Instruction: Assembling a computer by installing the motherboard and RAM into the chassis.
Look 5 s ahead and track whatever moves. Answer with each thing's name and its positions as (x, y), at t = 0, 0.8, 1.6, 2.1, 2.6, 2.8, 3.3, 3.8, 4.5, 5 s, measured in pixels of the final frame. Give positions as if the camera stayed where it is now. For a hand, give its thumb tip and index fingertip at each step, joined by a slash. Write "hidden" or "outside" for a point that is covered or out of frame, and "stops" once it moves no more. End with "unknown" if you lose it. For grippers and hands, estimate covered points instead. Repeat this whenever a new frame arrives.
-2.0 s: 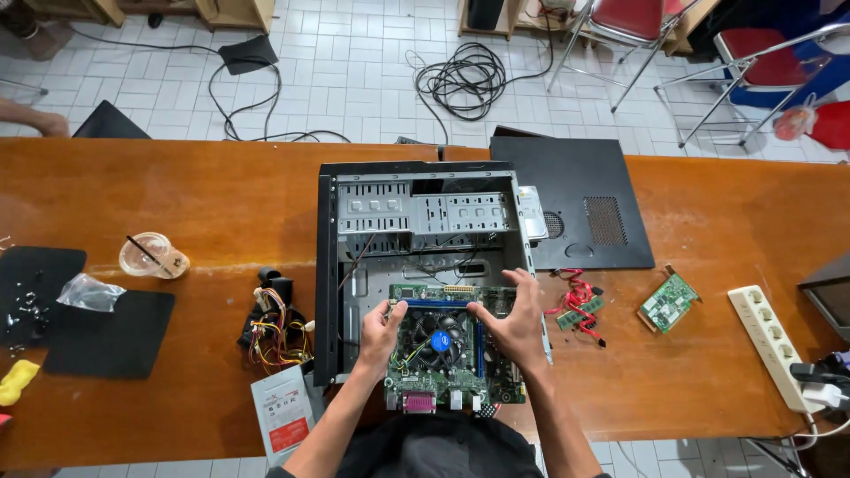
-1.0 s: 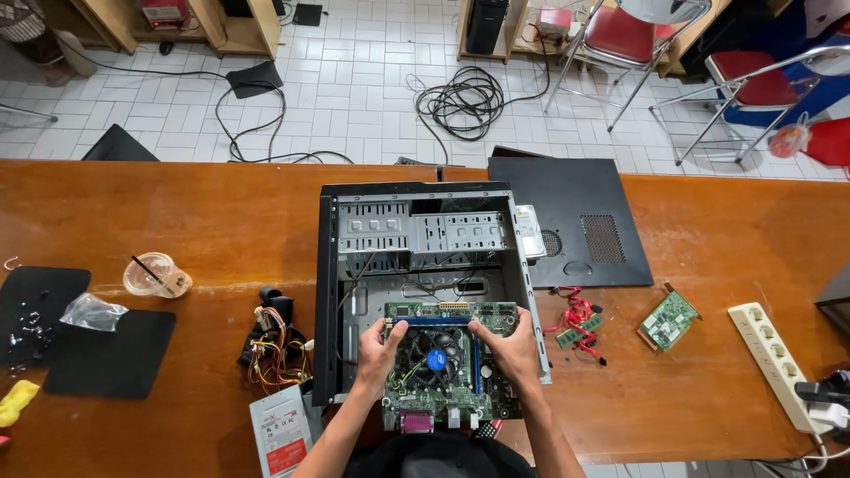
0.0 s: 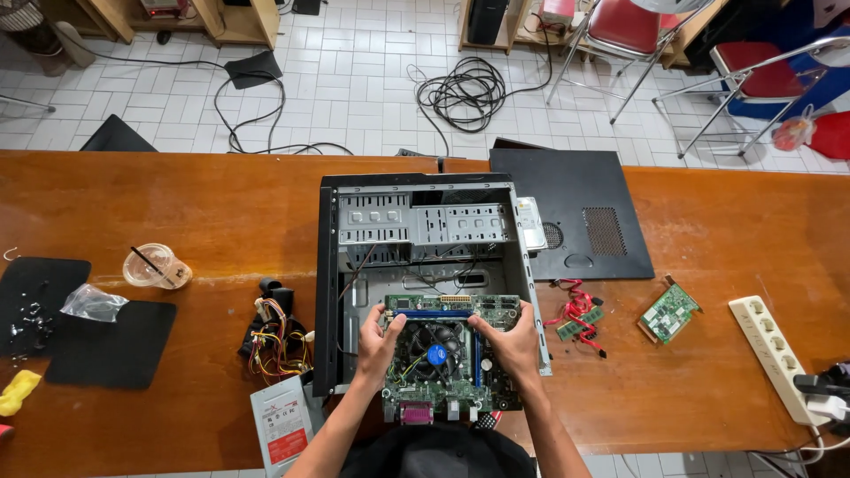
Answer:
green motherboard with CPU fan: (452, 358) (452, 360) (452, 357) (452, 354) (451, 354) (453, 354) (458, 355) (475, 363) (470, 361) (464, 358)
left hand: (402, 316)/(397, 315) (403, 319)/(397, 319) (390, 308)/(398, 324) (390, 307)/(398, 322) (389, 308)/(396, 321) (389, 308)/(396, 320) (406, 311)/(407, 319) (426, 319)/(423, 333) (421, 321)/(416, 339) (415, 324)/(414, 336)
right hand: (475, 319)/(513, 306) (473, 319)/(510, 306) (476, 321)/(507, 307) (475, 319)/(505, 309) (479, 318)/(508, 315) (479, 318)/(509, 315) (484, 319)/(514, 316) (497, 327)/(530, 320) (494, 327)/(526, 318) (577, 317)/(579, 317)

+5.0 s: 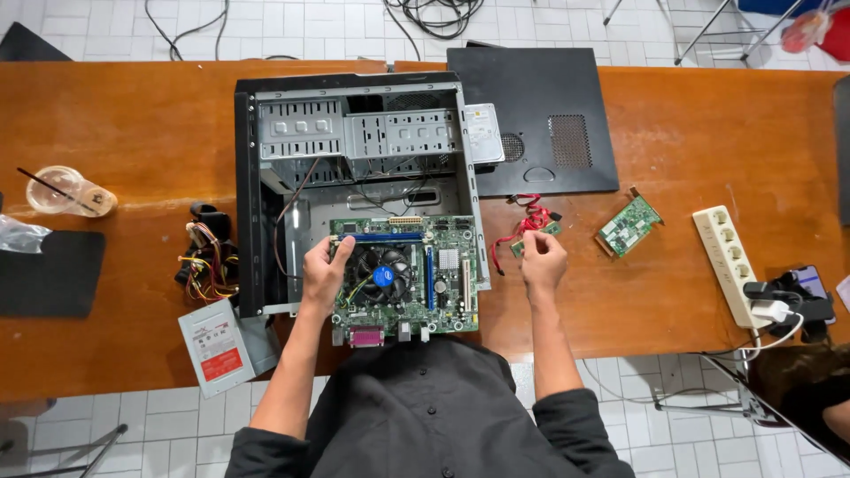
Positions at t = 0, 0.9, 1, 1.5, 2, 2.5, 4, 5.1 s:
green RAM stick: (539, 235) (539, 232) (539, 235) (536, 257) (525, 226) (470, 215) (377, 230) (379, 231)
left hand: (350, 244)/(352, 257) (351, 240)/(349, 262) (351, 241)/(348, 262) (350, 241)/(350, 259) (352, 242)/(349, 261) (354, 242)/(353, 258) (324, 240)/(344, 236) (330, 237)/(340, 230)
right hand: (526, 233)/(528, 232) (517, 244)/(522, 251) (517, 245)/(522, 250) (538, 265)/(539, 267) (512, 251)/(521, 233) (472, 238)/(465, 230) (409, 231)/(402, 225) (410, 234)/(403, 230)

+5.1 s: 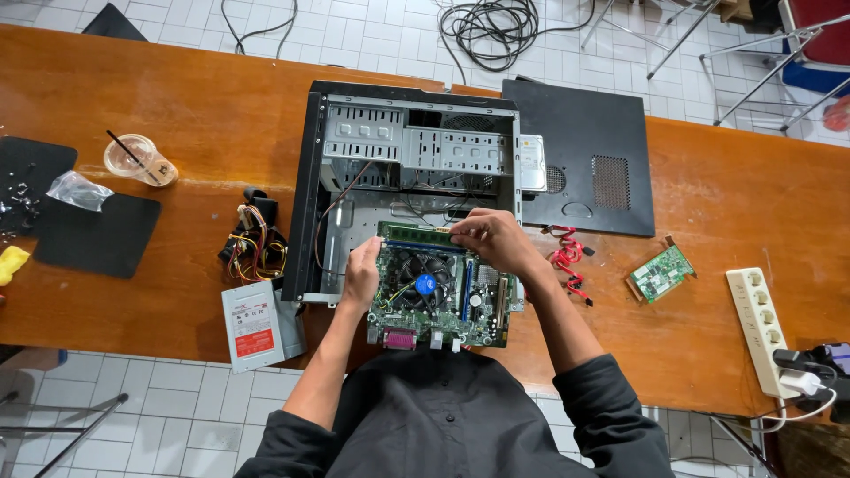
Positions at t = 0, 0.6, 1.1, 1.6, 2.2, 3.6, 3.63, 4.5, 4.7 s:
left hand: (377, 235)/(384, 231) (379, 235)/(385, 230) (388, 238)/(385, 266) (386, 239)/(384, 264) (388, 242)/(384, 265) stops
right hand: (456, 242)/(450, 238) (455, 245)/(454, 247) (452, 251)/(451, 252) (452, 250)/(480, 209) (455, 252)/(465, 236) (458, 254)/(464, 245) (458, 254)/(464, 245) (475, 255)/(488, 250) (471, 259)/(487, 252)

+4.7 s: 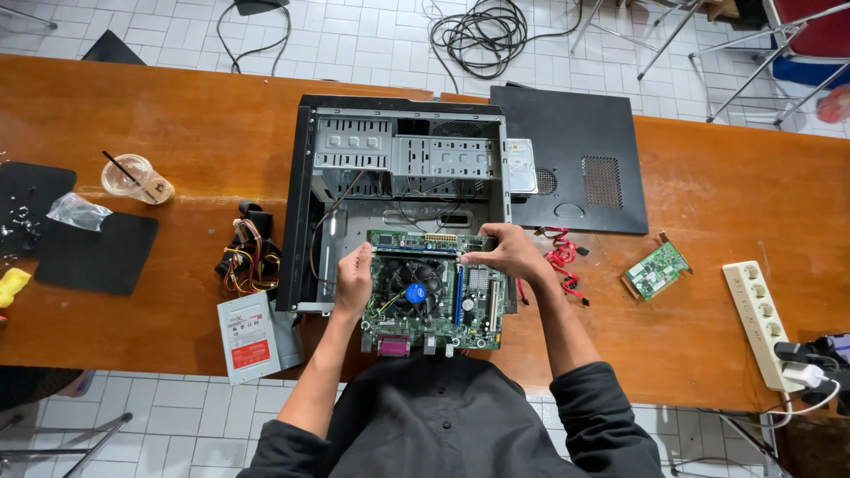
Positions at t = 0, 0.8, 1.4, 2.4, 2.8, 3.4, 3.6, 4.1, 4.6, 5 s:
green motherboard with CPU fan: (432, 292) (433, 291) (433, 290) (433, 291) (432, 280) (434, 273) (427, 270) (430, 270) (410, 250) (407, 240)
green RAM stick: (416, 251) (419, 250) (421, 251) (420, 248) (401, 237) (411, 230) (405, 226) (410, 225) (394, 203) (394, 194)
left hand: (365, 247)/(372, 272) (381, 246)/(377, 271) (386, 248)/(378, 271) (383, 245)/(384, 265) (360, 237)/(366, 243) (368, 255)/(360, 251) (362, 249)/(358, 246) (367, 243)/(365, 241) (356, 222)/(351, 214) (357, 224)/(347, 213)
right hand: (464, 262)/(480, 255) (462, 258)/(476, 252) (460, 254)/(475, 247) (459, 251)/(466, 233) (493, 249)/(485, 235) (504, 254)/(502, 240) (453, 254)/(482, 215) (417, 298)/(399, 247) (403, 277)/(390, 221) (405, 262)/(390, 214)

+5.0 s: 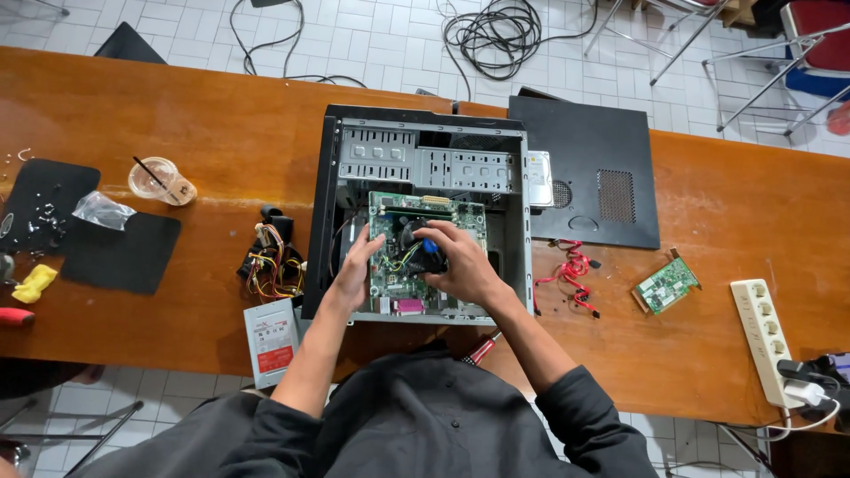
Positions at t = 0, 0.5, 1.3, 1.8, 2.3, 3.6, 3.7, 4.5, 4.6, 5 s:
green motherboard with CPU fan: (428, 255) (438, 265) (440, 263) (448, 265) (430, 267) (421, 271) stops
green RAM stick: (416, 210) (422, 228) (427, 231) (437, 230) (415, 233) (405, 237) stops
thin red and white case cable: (340, 228) (344, 219) (341, 228) (357, 213) (353, 199) stops
left hand: (379, 238)/(367, 224) (335, 225)/(338, 216) (373, 278)/(373, 268) (362, 238)/(370, 222) (350, 221)/(357, 205) stops
right hand: (426, 278)/(414, 232) (427, 283)/(417, 247) (427, 278)/(423, 247) (438, 280)/(436, 246) (418, 283)/(415, 253) (405, 288)/(403, 242) stops

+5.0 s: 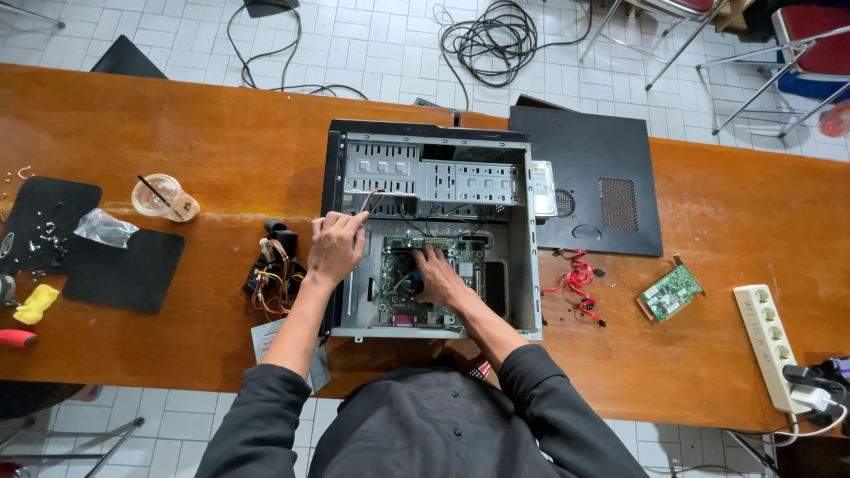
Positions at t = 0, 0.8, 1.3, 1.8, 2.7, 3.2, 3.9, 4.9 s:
right hand: (419, 300)/(414, 251) (420, 301)/(411, 253) (417, 304)/(411, 254) (416, 303)/(411, 254) (418, 301)/(411, 253) (418, 304)/(410, 254) (470, 237)/(473, 243) (459, 248)/(464, 245)

